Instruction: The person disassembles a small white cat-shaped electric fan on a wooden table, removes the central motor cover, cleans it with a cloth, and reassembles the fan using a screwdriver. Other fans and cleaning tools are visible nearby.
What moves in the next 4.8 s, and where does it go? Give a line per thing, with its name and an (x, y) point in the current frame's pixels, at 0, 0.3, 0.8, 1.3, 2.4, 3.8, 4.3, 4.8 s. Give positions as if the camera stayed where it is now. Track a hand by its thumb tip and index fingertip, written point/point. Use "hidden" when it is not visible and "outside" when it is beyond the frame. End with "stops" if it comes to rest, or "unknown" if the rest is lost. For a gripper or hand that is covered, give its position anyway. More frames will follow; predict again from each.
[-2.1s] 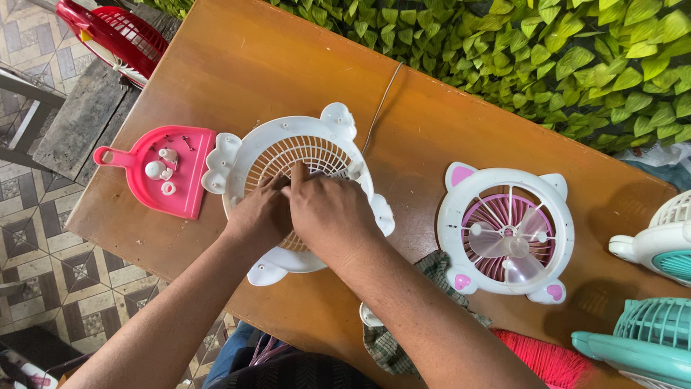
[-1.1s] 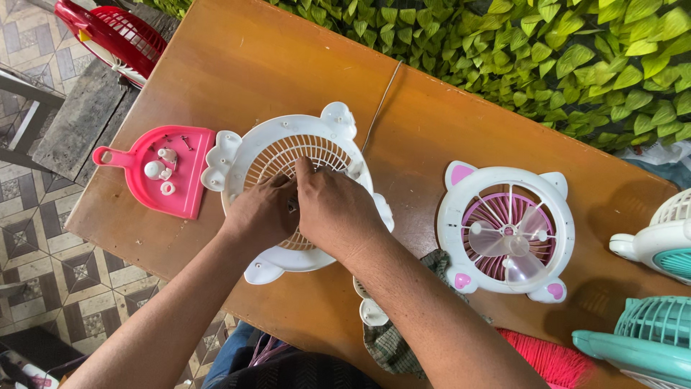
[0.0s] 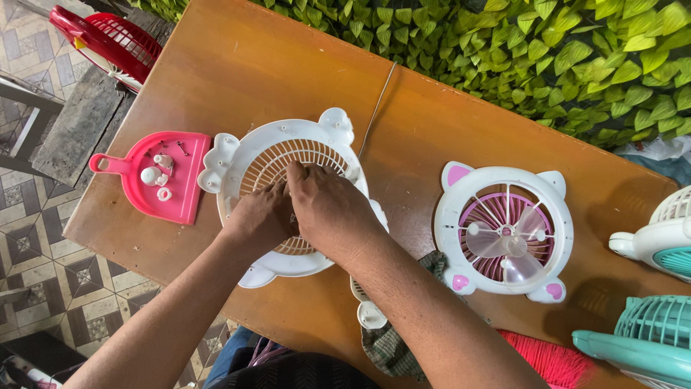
yellow-handled screwdriver: hidden hidden hidden (305, 167) hidden (363, 232) stops
left hand: (297, 225)/(290, 201) (294, 222)/(292, 194) (298, 215)/(288, 186) (292, 212)/(285, 183) (280, 212)/(285, 204) (282, 208)/(291, 188) stops
right hand: (300, 195)/(302, 187) (298, 196)/(296, 188) (296, 175)/(303, 170) (295, 166)/(309, 165) (292, 180)/(289, 159) (306, 202)/(315, 190) stops

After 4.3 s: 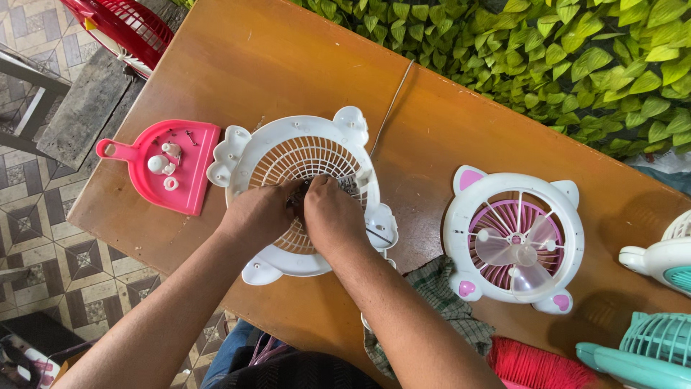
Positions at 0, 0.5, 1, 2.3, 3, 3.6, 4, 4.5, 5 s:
yellow-handled screwdriver: (375, 233) (376, 233) (350, 162) (342, 192) (337, 194) (332, 197) hidden hidden hidden
left hand: (293, 209)/(301, 185) (292, 208)/(302, 185) (305, 214)/(298, 188) (306, 212)/(299, 187) (303, 209)/(300, 186) (307, 209)/(301, 183) (304, 209)/(298, 196) (302, 210)/(299, 200) (296, 212)/(300, 190)
right hand: (320, 201)/(326, 191) (316, 198)/(321, 192) (338, 160)/(351, 168) (324, 191)/(337, 190) (319, 192)/(334, 191) (315, 194)/(329, 195) (311, 198)/(323, 198) (321, 210)/(313, 177) (302, 207)/(306, 172)

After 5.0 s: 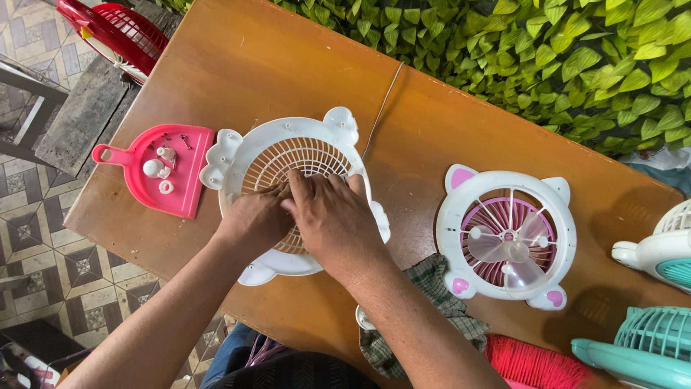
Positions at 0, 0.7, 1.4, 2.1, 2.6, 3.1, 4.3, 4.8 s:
left hand: (290, 213)/(294, 191) (298, 211)/(295, 190) (296, 209)/(292, 199) (293, 216)/(287, 205) (288, 216)/(288, 203) (292, 217)/(290, 204) (295, 217)/(290, 200) (283, 214)/(284, 211)
right hand: (294, 208)/(297, 173) (312, 168)/(322, 163) (301, 167)/(308, 172) (274, 172)/(287, 153) (271, 173)/(281, 160) (274, 174)/(278, 154) (261, 167)/(283, 145) (275, 170)/(277, 156)

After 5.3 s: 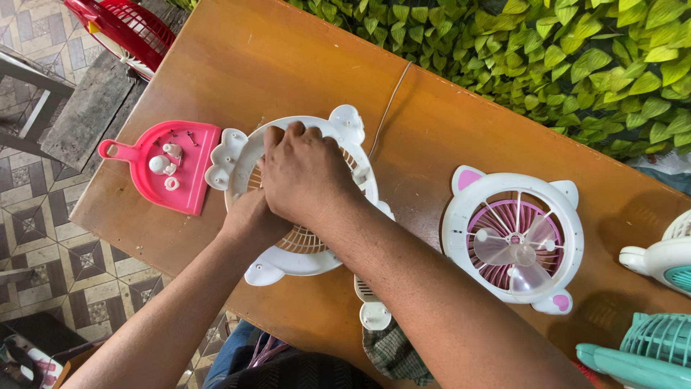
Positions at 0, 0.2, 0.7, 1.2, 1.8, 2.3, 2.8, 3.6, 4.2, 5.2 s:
white rear fan housing with motor: (302, 196) (298, 198) (302, 198) (306, 203) (264, 196) (240, 200) (213, 205) (213, 212) (213, 230) (260, 256)
yellow-handled screwdriver: hidden hidden hidden hidden hidden hidden hidden hidden (313, 317) outside
white slotted motor cover: (368, 296) (368, 296) (368, 296) (368, 296) (368, 296) (368, 296) (368, 296) (368, 296) (368, 296) (354, 319)
left hand: (289, 213)/(290, 207) (288, 212)/(289, 208) (293, 215)/(293, 202) (259, 217)/(228, 175) (234, 240)/(250, 237) (229, 247)/(239, 212) (226, 264)/(222, 211) (230, 268)/(218, 212) (216, 264)/(224, 222) (244, 263)/(262, 276)
right hand: (269, 163)/(289, 147) (279, 161)/(277, 140) (277, 173)/(288, 144) (288, 170)/(284, 136) (284, 163)/(285, 147) (272, 159)/(299, 153) (255, 173)/(279, 173) (248, 175)/(265, 168) (344, 320)/(361, 297) (346, 330)/(377, 316)

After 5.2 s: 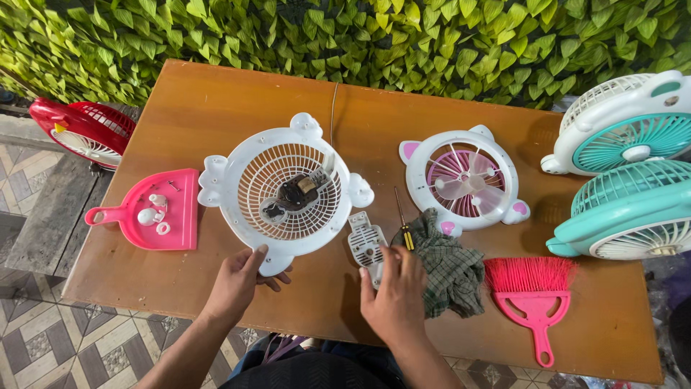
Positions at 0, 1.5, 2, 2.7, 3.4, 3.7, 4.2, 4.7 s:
white rear fan housing with motor: (285, 192) (289, 171) stops
white slotted motor cover: (368, 247) (279, 286) (274, 279) (290, 304) (291, 264) (270, 272) (268, 259) (264, 270)
green checked cloth: (441, 266) (441, 266) (399, 277) (332, 285) (360, 253) (326, 265) (329, 267) (312, 256)
left hand: (262, 246)/(278, 261) (262, 274)/(280, 277) (259, 284)/(277, 273) (280, 274)/(313, 285) (266, 257)/(302, 252) (254, 265)/(290, 254) (257, 259)/(296, 257) (252, 253)/(292, 247)
right hand: (364, 272)/(385, 249) (432, 289)/(480, 271) (403, 297)/(425, 264) (337, 305)/(331, 271) (353, 294)/(354, 255) (323, 312)/(322, 270) (298, 331)/(296, 289) (299, 294)/(303, 255)

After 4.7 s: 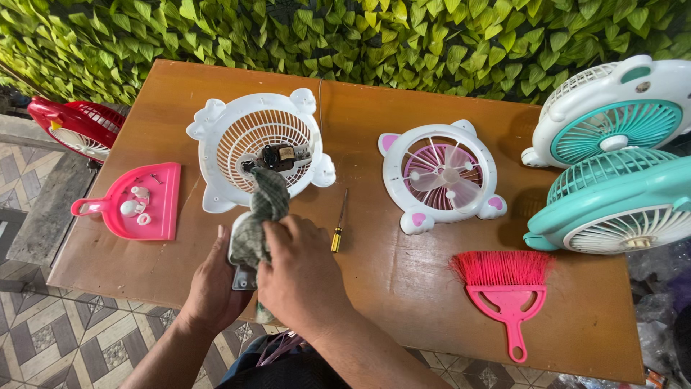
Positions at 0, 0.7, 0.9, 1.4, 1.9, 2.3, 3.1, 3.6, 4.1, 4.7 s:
white slotted motor cover: (242, 251) (241, 248) (224, 228) (247, 223) (254, 252) (243, 263) (226, 241) (215, 226) (216, 267) (164, 228)
green checked cloth: (260, 219) (266, 229) (253, 201) (285, 239) (284, 245) (295, 223) (237, 216) (246, 247) (256, 239) (235, 263)
left hand: (224, 228)/(265, 225) (215, 225)/(254, 222) (196, 209)/(239, 201) (237, 229)/(241, 199) (224, 233)/(253, 228) (211, 245)/(250, 227) (213, 233)/(244, 223) (202, 219)/(247, 219) (195, 221)/(243, 219) (114, 206)/(165, 193)
right hand: (262, 266)/(268, 229) (269, 267)/(277, 257) (273, 257)/(277, 228) (303, 229)/(313, 231) (255, 250)/(273, 236) (287, 229)/(309, 214) (205, 265)/(210, 225) (207, 289)/(206, 255) (218, 273)/(221, 244) (202, 318)/(198, 285)

